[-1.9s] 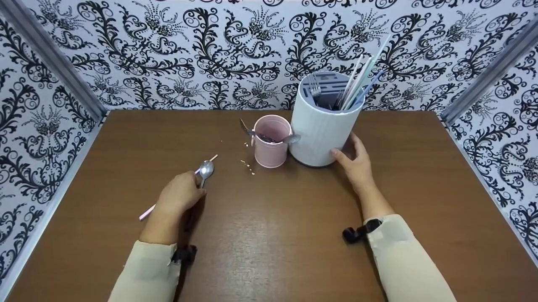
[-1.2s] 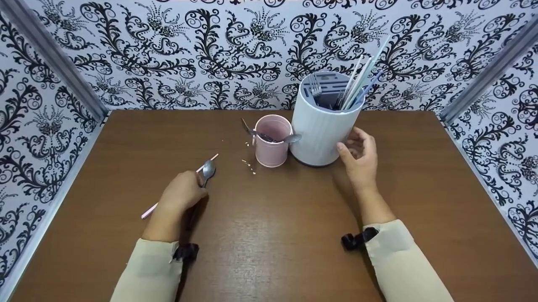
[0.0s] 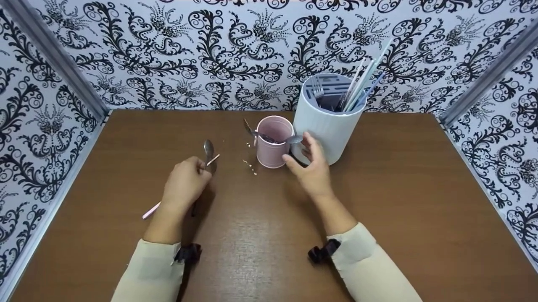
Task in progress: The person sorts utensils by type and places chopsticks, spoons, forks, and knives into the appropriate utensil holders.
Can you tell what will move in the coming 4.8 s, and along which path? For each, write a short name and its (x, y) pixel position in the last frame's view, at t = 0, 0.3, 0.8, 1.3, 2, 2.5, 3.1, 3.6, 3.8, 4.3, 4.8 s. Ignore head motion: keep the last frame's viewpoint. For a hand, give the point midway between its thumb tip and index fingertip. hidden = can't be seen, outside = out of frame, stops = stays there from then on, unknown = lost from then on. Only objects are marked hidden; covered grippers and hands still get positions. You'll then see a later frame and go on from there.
metal spoon with dark handle: (205, 168) (204, 161) (208, 154) (213, 146) (253, 120) (263, 126) (263, 133) (263, 135) (266, 138) stops
left hand: (204, 176) (205, 166) (209, 159) (217, 152) (253, 121) (265, 126) (264, 133) (264, 137) stops
right hand: (296, 145) (290, 147) (282, 147) stops

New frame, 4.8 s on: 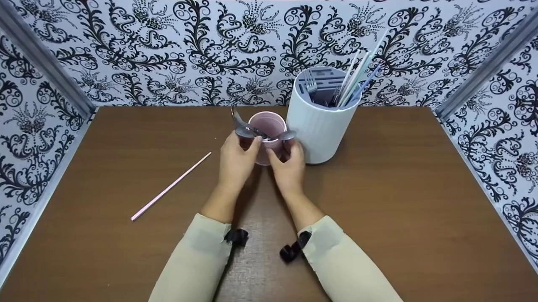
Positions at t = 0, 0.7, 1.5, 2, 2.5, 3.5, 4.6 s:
pink chopstick: (171, 185) (171, 185) (171, 185) (171, 185) (170, 187) (174, 183) (190, 147)
left hand: (256, 137) (238, 148) (197, 152) (194, 165) (191, 176) (187, 174) (193, 136)
right hand: (277, 144) (277, 144) (277, 144) (277, 144) (280, 147) (345, 141) (337, 137)

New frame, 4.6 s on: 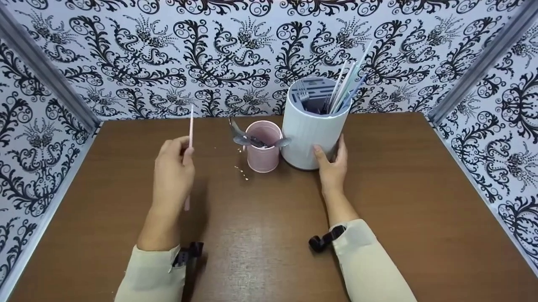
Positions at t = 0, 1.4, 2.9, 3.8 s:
pink chopstick: (190, 154) (337, 57) (341, 87) (339, 89)
left hand: (192, 145) (341, 63) (332, 94) (330, 102)

